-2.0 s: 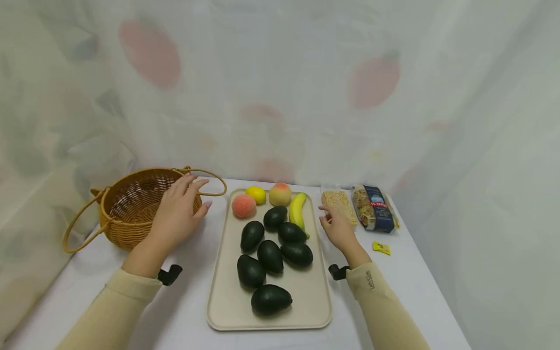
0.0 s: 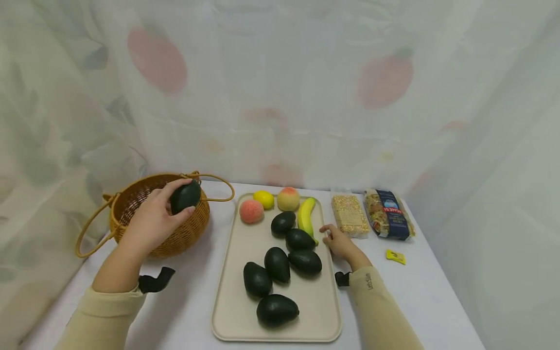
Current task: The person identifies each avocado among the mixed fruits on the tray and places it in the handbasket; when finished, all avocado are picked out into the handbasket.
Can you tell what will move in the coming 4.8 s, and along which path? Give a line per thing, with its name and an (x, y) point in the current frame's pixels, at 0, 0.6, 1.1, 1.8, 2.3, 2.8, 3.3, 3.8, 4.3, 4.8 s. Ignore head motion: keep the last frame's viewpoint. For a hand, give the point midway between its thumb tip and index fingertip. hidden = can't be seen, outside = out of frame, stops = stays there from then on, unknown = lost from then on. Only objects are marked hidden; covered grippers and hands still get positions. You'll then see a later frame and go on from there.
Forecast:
dark green avocado: (185, 197) (161, 204) (170, 211) (167, 218) (164, 224) stops
dark green avocado: (257, 280) (257, 280) (257, 280) (257, 280) (257, 280) (257, 280) (258, 282) (257, 283) (245, 260) (213, 220)
left hand: (186, 196) (160, 202) (166, 211) (172, 199) (230, 216) (262, 265) (258, 285) (259, 287) (246, 263) (214, 221)

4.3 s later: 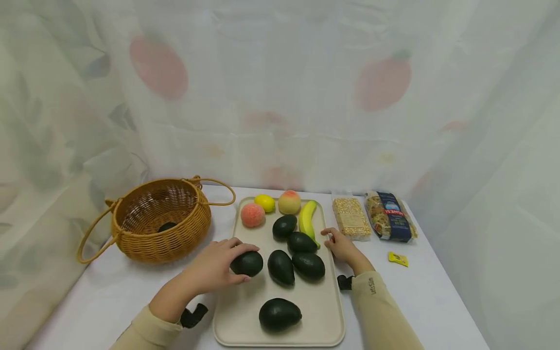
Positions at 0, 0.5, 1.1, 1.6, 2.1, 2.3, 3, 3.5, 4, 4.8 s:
dark green avocado: (247, 263) (214, 224) (179, 203) (170, 203) (175, 210) (174, 210) (182, 217) stops
left hand: (248, 267) (215, 225) (177, 200) (166, 203) (168, 209) (165, 208) (165, 203) (223, 219) (277, 267) (280, 279)

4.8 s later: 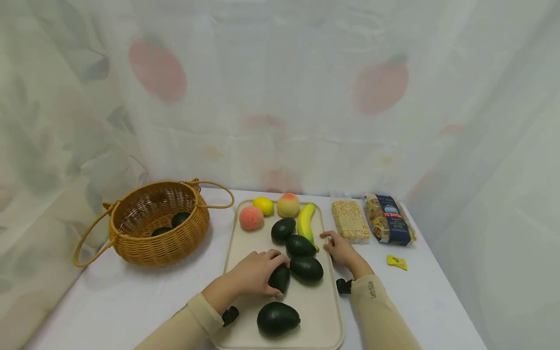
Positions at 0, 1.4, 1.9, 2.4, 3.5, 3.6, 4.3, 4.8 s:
dark green avocado: (278, 278) (226, 227) (185, 206) (167, 207) (171, 212) (170, 212) (169, 216) (168, 221)
left hand: (278, 283) (228, 230) (184, 206) (168, 206) (168, 209) (167, 209) (206, 208) (260, 261)

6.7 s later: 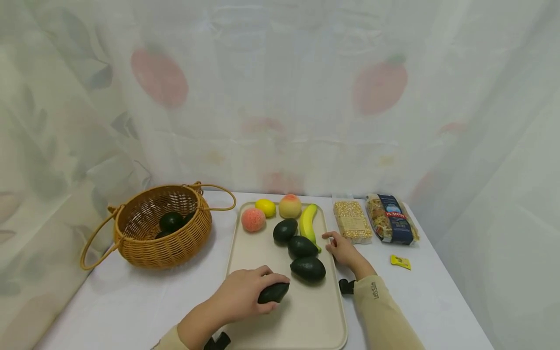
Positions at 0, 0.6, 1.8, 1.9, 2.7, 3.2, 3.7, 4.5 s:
dark green avocado: (271, 293) (231, 243) (169, 211) (169, 211) (173, 218) (172, 219) hidden hidden
left hand: (278, 296) (236, 240) (171, 208) (171, 210) (175, 217) (176, 214) (211, 208) (295, 256)

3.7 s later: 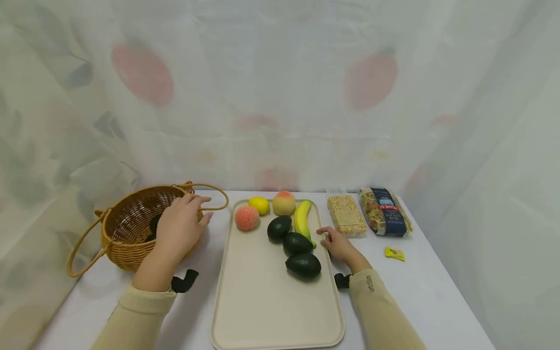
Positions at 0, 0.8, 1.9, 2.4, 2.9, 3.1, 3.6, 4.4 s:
dark green avocado: (304, 265) (304, 265) (304, 269) (305, 271) (296, 259) (281, 242) (218, 207) (168, 209)
left hand: (203, 208) (291, 253) (305, 277) (305, 277) (295, 262) (279, 244) (214, 206) (164, 205)

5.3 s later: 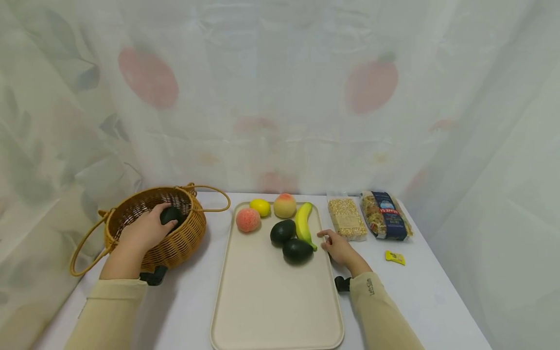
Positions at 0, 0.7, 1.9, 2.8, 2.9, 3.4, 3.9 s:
dark green avocado: (170, 218) (141, 230) stops
dark green avocado: (297, 251) (297, 251) (299, 251) (299, 257) (298, 257) (290, 250) (259, 219)
left hand: (164, 213) (214, 210) (296, 257) (298, 264) (297, 264) (290, 252) (258, 218)

